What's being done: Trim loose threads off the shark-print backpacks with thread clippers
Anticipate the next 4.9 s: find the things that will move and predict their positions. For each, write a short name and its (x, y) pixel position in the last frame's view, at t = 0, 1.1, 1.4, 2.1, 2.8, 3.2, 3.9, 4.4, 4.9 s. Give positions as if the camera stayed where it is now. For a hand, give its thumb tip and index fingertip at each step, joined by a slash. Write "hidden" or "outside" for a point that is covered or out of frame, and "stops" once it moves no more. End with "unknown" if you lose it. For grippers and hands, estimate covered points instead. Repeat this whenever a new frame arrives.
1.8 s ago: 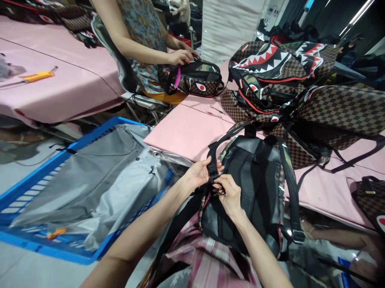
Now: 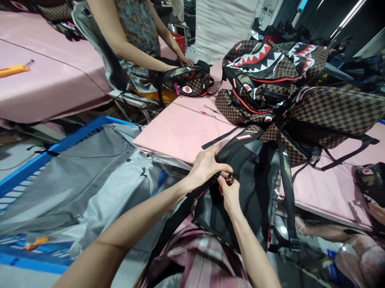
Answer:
checkered shark-print backpack: (241, 188) (243, 189) (247, 189) (244, 188) (243, 188) (239, 190) (243, 188) (242, 187) (249, 187)
small thread clippers: (230, 178) (226, 184) (231, 185) (232, 182) (231, 181) (237, 189) (287, 201) (298, 284) (281, 244)
left hand: (229, 167)/(218, 160) (235, 165)/(229, 166) (223, 182)/(224, 177) (219, 183)/(220, 183) (219, 191)/(217, 192) (212, 184)/(211, 185) (188, 173)/(184, 167) (214, 230)/(220, 214) (224, 229)/(227, 209)
right hand: (219, 176)/(219, 176) (216, 186)/(222, 183) (220, 187)/(225, 186) (222, 181)/(225, 184) (224, 178)/(227, 184) (226, 190)/(226, 189) (274, 201)/(274, 208) (292, 270)/(286, 262) (282, 238)/(276, 231)

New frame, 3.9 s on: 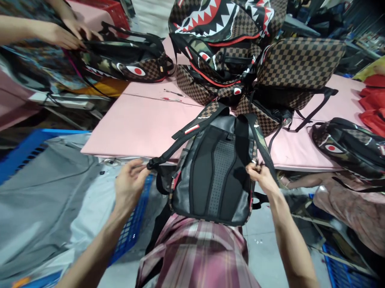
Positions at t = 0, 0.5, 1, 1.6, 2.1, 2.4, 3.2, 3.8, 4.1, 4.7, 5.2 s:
checkered shark-print backpack: (215, 166) (215, 166) (225, 164) (249, 166) (242, 170) (242, 169) (243, 172) (243, 171) (248, 172) (241, 172) (233, 173)
small thread clippers: (258, 167) (276, 231) (260, 205) (231, 222) (220, 225) (250, 234) (272, 231) (269, 230) (282, 232) (278, 215) (274, 213)
left hand: (150, 168)/(145, 163) (192, 214)/(197, 198) (204, 209)/(205, 191) (231, 211)/(227, 202) (218, 207)/(226, 196) (211, 205)/(221, 194) (258, 225)/(262, 219) (260, 226)/(263, 220) (230, 196)/(234, 187) (220, 199)/(219, 200) (225, 207)/(220, 207)
right hand: (247, 170)/(249, 176) (270, 222)/(266, 217) (260, 199)/(256, 196) (229, 217)/(227, 212) (218, 216)/(215, 219) (251, 225)/(244, 222) (272, 233)/(270, 230) (267, 231)/(266, 229) (279, 230)/(275, 227) (270, 210)/(270, 207) (266, 208)/(266, 206)

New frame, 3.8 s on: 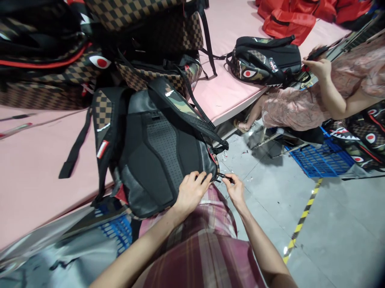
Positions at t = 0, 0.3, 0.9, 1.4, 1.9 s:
checkered shark-print backpack: (161, 150) (162, 149) (154, 155) (148, 162) (138, 160)
small thread clippers: (225, 177) (234, 170) (226, 160) (222, 161) (218, 162)
left hand: (210, 183)/(212, 175) (154, 187)/(154, 175) (146, 197)/(147, 198) (156, 199)/(157, 202) (62, 149)/(64, 137)
right hand: (223, 179)/(224, 177) (230, 171)/(230, 170) (217, 162)/(220, 158) (212, 163)/(217, 160) (210, 163)/(215, 160)

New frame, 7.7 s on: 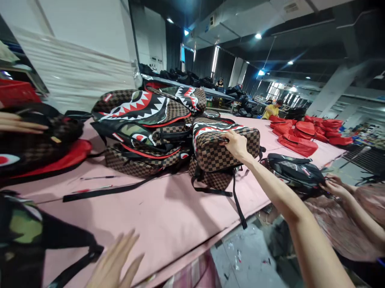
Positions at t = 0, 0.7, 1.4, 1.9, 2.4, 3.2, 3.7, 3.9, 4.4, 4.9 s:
checkered shark-print backpack: (226, 146) (219, 168) (200, 226) (197, 227) (197, 224) (186, 227) (179, 273) (173, 274) (174, 271) (161, 263)
small thread clippers: hidden (308, 201) hidden hidden hidden (314, 248) (242, 271) (238, 275) (227, 248) (210, 202)
right hand: (220, 142)/(220, 138) (291, 198)/(280, 185) (290, 239)/(281, 237) (296, 249)/(280, 247) (295, 254)/(274, 244) (302, 246)/(298, 234) (233, 274)/(231, 262) (233, 276)/(229, 261) (224, 245)/(221, 243) (208, 202)/(204, 202)

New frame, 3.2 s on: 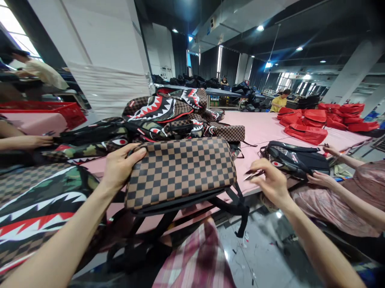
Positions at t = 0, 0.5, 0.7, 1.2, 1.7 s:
checkered shark-print backpack: (180, 172) (183, 214) (180, 215) (181, 214) (173, 212)
small thread clippers: (254, 174) (231, 220) (227, 221) (218, 203) (206, 172)
left hand: (143, 154)/(144, 151) (155, 239)/(148, 224) (159, 241)/(148, 230) (206, 254)/(218, 239) (208, 264)/(223, 252)
right hand: (247, 173)/(246, 167) (223, 220)/(223, 215) (222, 221)/(222, 214) (216, 200)/(214, 200) (204, 171)/(201, 172)

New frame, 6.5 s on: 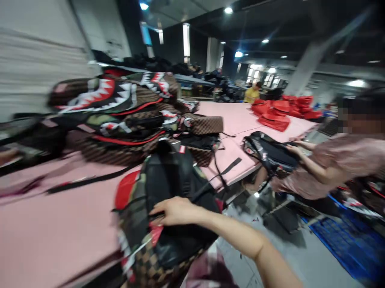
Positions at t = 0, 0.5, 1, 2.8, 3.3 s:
checkered shark-print backpack: (168, 212) (176, 208) (182, 217) (176, 179) (168, 181)
small thread clippers: hidden (229, 173) (219, 182) (223, 192) (215, 203)
right hand: (152, 220)/(146, 216) (213, 180)/(209, 181) (214, 182)/(214, 184) (219, 191)/(220, 186) (207, 198)/(203, 202)

